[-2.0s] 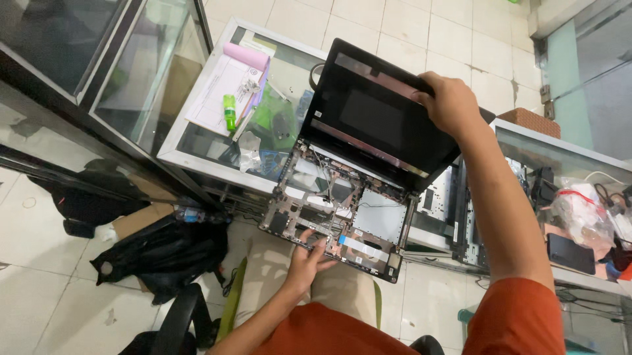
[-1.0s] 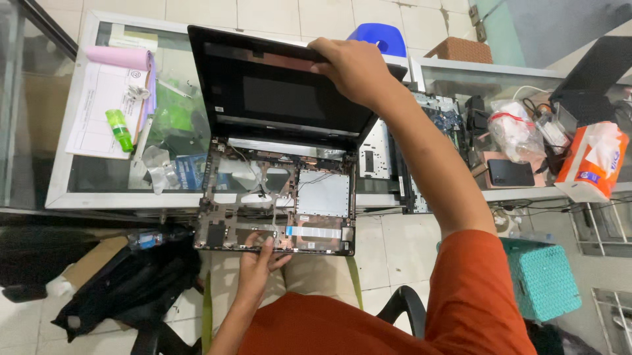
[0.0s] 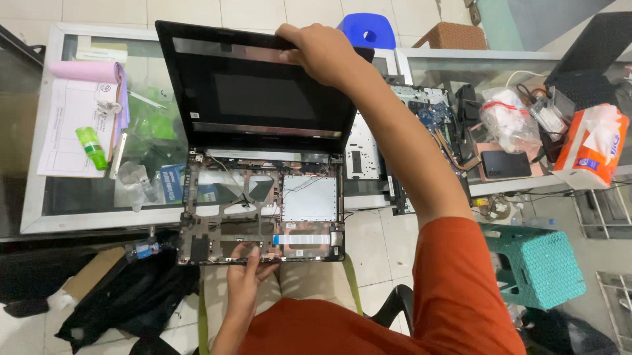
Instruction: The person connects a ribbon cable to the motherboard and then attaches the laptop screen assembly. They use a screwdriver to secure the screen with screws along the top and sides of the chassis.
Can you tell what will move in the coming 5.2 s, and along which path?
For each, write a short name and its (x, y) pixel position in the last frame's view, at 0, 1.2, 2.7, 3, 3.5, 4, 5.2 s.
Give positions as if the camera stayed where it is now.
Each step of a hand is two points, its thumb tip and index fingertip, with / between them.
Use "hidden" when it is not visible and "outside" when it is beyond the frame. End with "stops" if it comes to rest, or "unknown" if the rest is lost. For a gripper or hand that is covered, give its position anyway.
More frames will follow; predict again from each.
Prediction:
black laptop with open empty chassis: (265, 158) (286, 156) (299, 154) (295, 155) (288, 147) (278, 151) (274, 155)
long screwdriver with blue handle: hidden hidden (433, 161) (425, 187) (417, 189) (411, 169) (375, 145)
left hand: (255, 251)/(251, 244) (315, 87)/(292, 45) (310, 56)/(300, 51) (308, 55)/(303, 47) (312, 66)/(301, 77) (327, 105)/(325, 97) (324, 107)/(314, 106)
right hand: (285, 55)/(287, 42) (305, 73)/(301, 50) (450, 184)/(445, 175) (455, 210)/(448, 206) (439, 203)/(435, 199) (452, 192)/(441, 187) (419, 166)/(407, 159)

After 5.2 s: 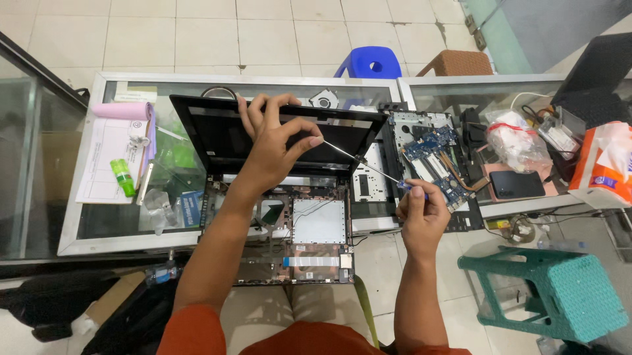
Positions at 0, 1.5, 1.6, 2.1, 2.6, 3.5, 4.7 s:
long screwdriver with blue handle: (375, 170) (387, 180) (387, 178) (381, 174) (366, 168) (394, 179) (384, 175)
left hand: (324, 138)/(315, 136) (301, 126)/(308, 104) (302, 126)/(308, 104) (301, 124)/(308, 103) (300, 124)/(308, 103) (321, 140)/(310, 137) (321, 149)/(310, 142)
right hand: (419, 189)/(407, 183) (414, 177)/(409, 176) (412, 178)/(408, 173) (405, 171)/(401, 167) (381, 166)/(378, 160) (423, 178)/(416, 176) (411, 173)/(405, 169)

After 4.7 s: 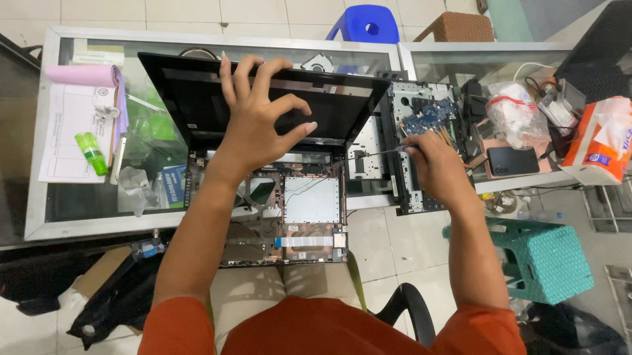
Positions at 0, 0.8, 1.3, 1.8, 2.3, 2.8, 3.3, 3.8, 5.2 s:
long screwdriver with blue handle: (383, 152) (383, 145) (415, 182) (383, 189) (378, 174) stops
left hand: (316, 123)/(304, 116) (326, 154)/(309, 130) (295, 52)/(295, 44) (297, 46)/(297, 45) (298, 48)/(299, 47) (296, 51)/(297, 48) (297, 49)/(298, 45) (297, 49)/(297, 46) (296, 56)/(299, 55)
right hand: (412, 149)/(406, 145) (431, 140)/(422, 136) (446, 209)/(439, 204) (382, 211)/(390, 204) (378, 197)/(386, 191) (353, 193)/(353, 189) (325, 176)/(328, 167) (330, 182)/(330, 169) (373, 187)/(381, 178)

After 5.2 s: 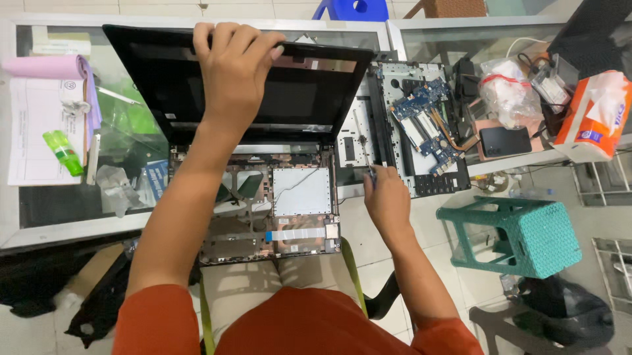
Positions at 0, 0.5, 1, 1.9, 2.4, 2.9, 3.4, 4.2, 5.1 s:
long screwdriver with blue handle: (368, 161) (365, 163) (382, 156) (348, 161) (344, 157) (342, 156) (339, 156) (358, 153) (381, 152)
left hand: (276, 41)/(279, 40) (283, 55)/(284, 44) (293, 85)/(298, 84) (299, 94)/(294, 91) (296, 83)/(290, 91) (296, 79)/(292, 90) (292, 76)/(289, 85) (292, 82)/(291, 91) (303, 101)/(294, 101)
right hand: (366, 176)/(373, 166) (363, 179)/(372, 185) (397, 189)/(400, 181) (370, 184)/(372, 176) (367, 182)/(366, 175) (364, 182)/(363, 175) (361, 182)/(360, 175) (393, 174)/(382, 164) (418, 162)/(413, 150)

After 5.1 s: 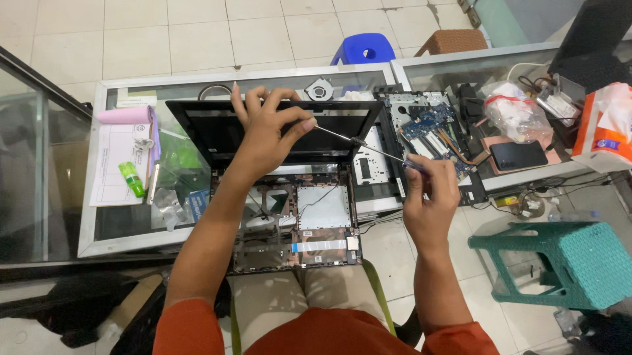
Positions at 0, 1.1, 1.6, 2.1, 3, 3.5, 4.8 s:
long screwdriver with blue handle: (377, 151) (381, 161) (377, 158) (359, 154) (351, 157) stops
left hand: (317, 122)/(310, 123) (300, 101)/(311, 90) (300, 98)/(311, 88) (301, 95)/(311, 84) (296, 89)/(302, 80) (292, 90)/(299, 82) (288, 93)/(300, 82)
right hand: (416, 165)/(411, 155) (403, 157)/(400, 152) (399, 155)/(397, 149) (394, 154)/(366, 147) (345, 143)/(376, 149) (355, 150)/(364, 140) (346, 148)/(375, 147)

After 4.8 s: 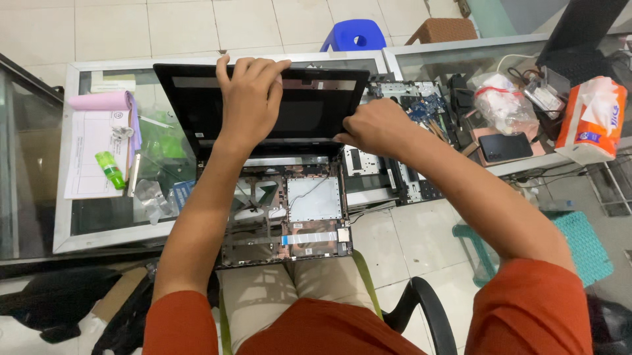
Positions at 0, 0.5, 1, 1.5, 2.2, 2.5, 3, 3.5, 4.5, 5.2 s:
long screwdriver with blue handle: (343, 146) (346, 140) (345, 139) (346, 140) (365, 146) (384, 150) (365, 216) (347, 197) (372, 201) (403, 193)
left hand: (277, 78)/(290, 66) (274, 75)/(287, 62) (272, 72)/(281, 57) (304, 141)/(299, 125) (330, 184)/(323, 179) (328, 183)/(322, 177) (324, 182)/(320, 178) (325, 171)/(321, 170) (352, 156)/(345, 158) (357, 156)/(355, 136)
right hand: (337, 137)/(367, 136) (348, 140)/(350, 123) (348, 136)/(352, 128) (351, 135)/(349, 129) (375, 146)/(371, 140) (393, 154)/(396, 146) (365, 252)/(367, 236) (354, 231)/(351, 219) (374, 232)/(373, 220) (433, 213)/(425, 207)

